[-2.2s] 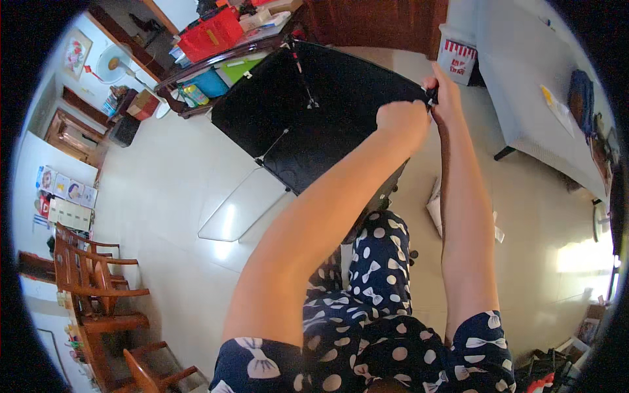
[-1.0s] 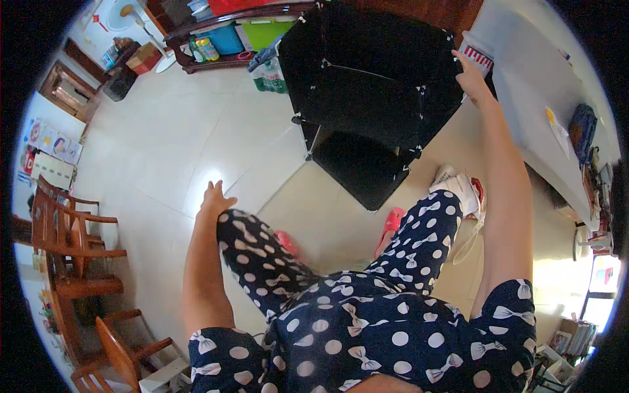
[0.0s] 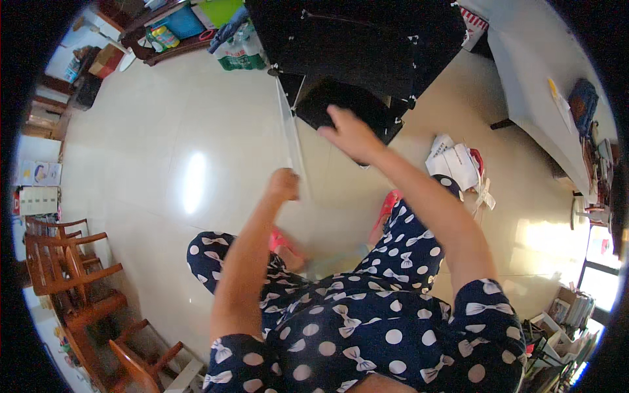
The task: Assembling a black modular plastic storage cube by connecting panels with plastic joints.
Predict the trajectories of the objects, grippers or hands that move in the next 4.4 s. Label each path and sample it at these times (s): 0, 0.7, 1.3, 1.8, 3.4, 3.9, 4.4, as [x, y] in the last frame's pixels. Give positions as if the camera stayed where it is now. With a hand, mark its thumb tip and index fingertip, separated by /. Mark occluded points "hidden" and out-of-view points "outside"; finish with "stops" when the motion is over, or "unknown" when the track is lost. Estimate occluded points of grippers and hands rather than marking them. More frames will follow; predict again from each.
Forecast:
translucent door panel: [290, 142] [297, 147] [302, 173] [289, 157] [254, 214] stops
loose black plastic panel: [349, 110] [349, 110] [327, 150] [315, 165] [333, 117] [65, 317] hidden
left hand: [277, 198]/[274, 192] [279, 160]/[265, 147] [251, 158]/[245, 145] [253, 142]/[245, 132] unknown
right hand: [305, 131]/[315, 107] [288, 195]/[289, 183] [360, 185]/[365, 189] [339, 213]/[333, 216] [466, 279]/[475, 270] [79, 169]/[51, 131] [258, 228]/[252, 223]

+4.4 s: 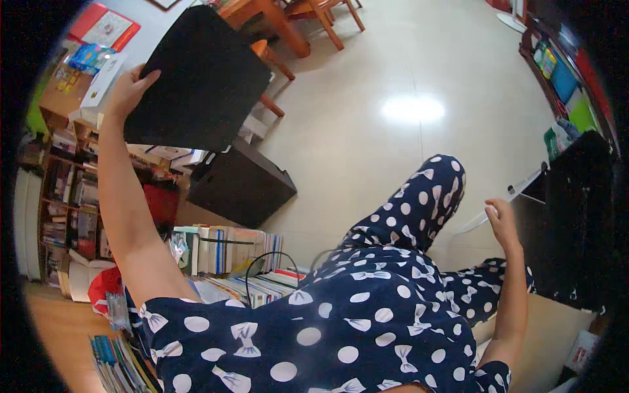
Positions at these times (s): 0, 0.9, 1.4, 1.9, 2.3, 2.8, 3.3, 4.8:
black modular storage cube: [575, 226] [575, 226] [575, 226] [575, 226] [575, 226] [575, 226] [575, 226] [589, 269]
loose black plastic panel: [197, 84] [175, 145] [179, 136] [195, 148] [207, 153] [206, 163] hidden hidden
left hand: [159, 70]/[157, 67] [145, 152]/[144, 142] [149, 133]/[149, 123] [169, 155]/[175, 145] [190, 162]/[191, 157] [223, 182]/[223, 176] [292, 156]/[295, 151] [574, 208]/[586, 200]
right hand: [489, 209]/[489, 203] [500, 213]/[500, 209] [491, 205]/[491, 201] [497, 209]/[496, 206] [492, 214]/[493, 209] [490, 223]/[492, 218] [499, 231]/[504, 219] [527, 321]/[529, 311]

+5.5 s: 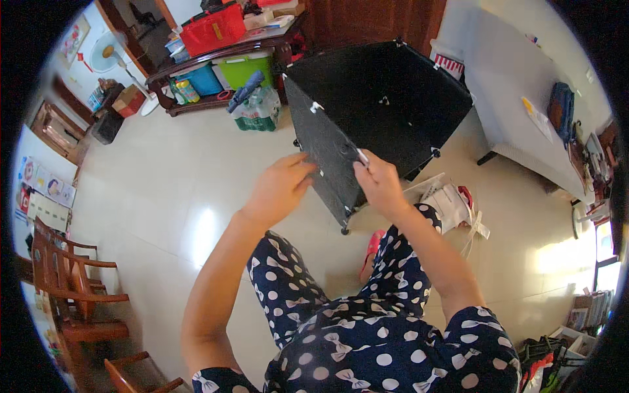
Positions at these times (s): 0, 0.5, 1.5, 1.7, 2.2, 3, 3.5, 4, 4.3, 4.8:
black modular storage cube: [371, 123] [312, 170] [306, 191] [305, 195] [296, 197] [304, 189] [309, 183] [320, 187] [316, 193] [303, 191]
left hand: [308, 184]/[314, 168] [243, 132]/[246, 124] [248, 133]/[250, 121] [252, 133]/[256, 126] [261, 128]/[261, 125] [285, 205]/[281, 196] [304, 212]/[303, 202] [305, 214]/[301, 201] [300, 215]/[296, 203] [277, 197]/[288, 201]
right hand: [355, 166]/[354, 161] [406, 206]/[399, 189] [268, 175]/[281, 169] [272, 172]/[286, 164] [281, 159]/[296, 152] [262, 168]/[276, 154] [262, 168]/[287, 161] [260, 170]/[285, 160] [261, 168]/[283, 162] [239, 170]/[263, 169]

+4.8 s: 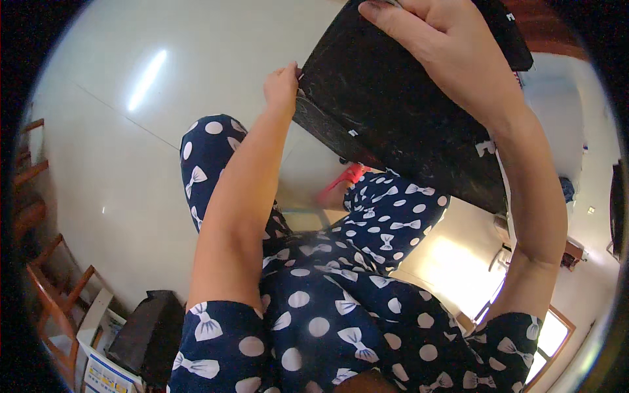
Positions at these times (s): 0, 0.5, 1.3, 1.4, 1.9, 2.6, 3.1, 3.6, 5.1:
black modular storage cube: [398, 103] [403, 104] [397, 100] [406, 101] [429, 62] [438, 80] [428, 73] [457, 130] [457, 130]
round black connector: [387, 2] [387, 2] outside outside outside hidden hidden [241, 85] [358, 196]
left hand: [293, 64]/[300, 75] [285, 68]/[293, 82] [291, 68]/[296, 76] [296, 61]/[299, 69] outside outside outside [234, 67]/[278, 67] [272, 21]/[270, 1]
right hand: [381, 14]/[412, 46] [388, 39]/[377, 16] [441, 68]/[424, 31] [475, 102]/[465, 67] [453, 117]/[455, 98] outside outside [429, 17]/outside [362, 211]/[372, 206]

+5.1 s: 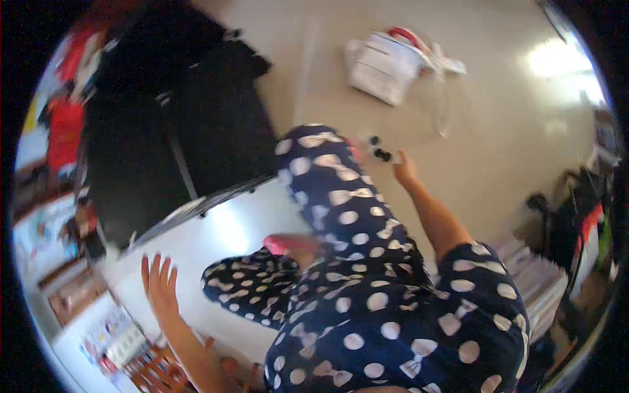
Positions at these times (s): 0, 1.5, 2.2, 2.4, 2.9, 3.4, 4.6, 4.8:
black modular storage cube: [172, 123] [184, 175] [195, 177] [194, 179] [212, 189] [219, 178] [210, 182] [216, 178]
left hand: [157, 257]/[150, 242] [180, 275]/[179, 256] [132, 268]/[124, 259] [121, 267]/[117, 260] [113, 238]/[121, 233] [111, 236]/[120, 232] [108, 257]/[121, 255] [114, 249]/[127, 246]
right hand: [406, 162]/[409, 147] [176, 62]/[178, 22] [211, 268]/[201, 267] [216, 270]/[207, 269] [146, 279]/[131, 269] [131, 253]/[130, 245] [119, 251]/[118, 246] [120, 247]/[121, 240]

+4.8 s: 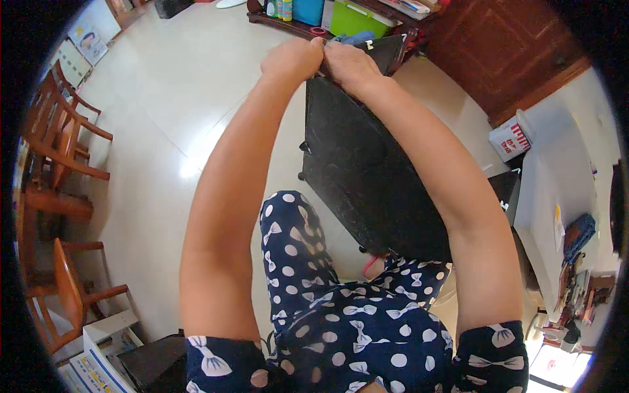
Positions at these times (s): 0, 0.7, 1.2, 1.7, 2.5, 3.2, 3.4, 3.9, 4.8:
black modular storage cube: [383, 167] [388, 164] [392, 175] [392, 175] [392, 175] [390, 166] [386, 167] [395, 161] [398, 169]
round black connector: hidden [275, 75] [527, 187] [401, 296] [407, 298] hidden hidden hidden hidden
left hand: [320, 47]/[306, 62] [241, 58]/[279, 60] [525, 161]/[518, 165] [453, 301]/[430, 268] [389, 253]/[381, 243] [392, 165]/[410, 137] [353, 111]/[360, 83] [302, 160]/[299, 146] [325, 170]/[321, 166]
right hand: [326, 58]/[324, 57] [329, 61]/[338, 47] [525, 204]/[538, 181] [396, 293]/[398, 290] [391, 287]/[399, 284] [458, 245]/[464, 235] [464, 240]/[467, 237] [494, 218]/[496, 210] [418, 164]/[423, 149]

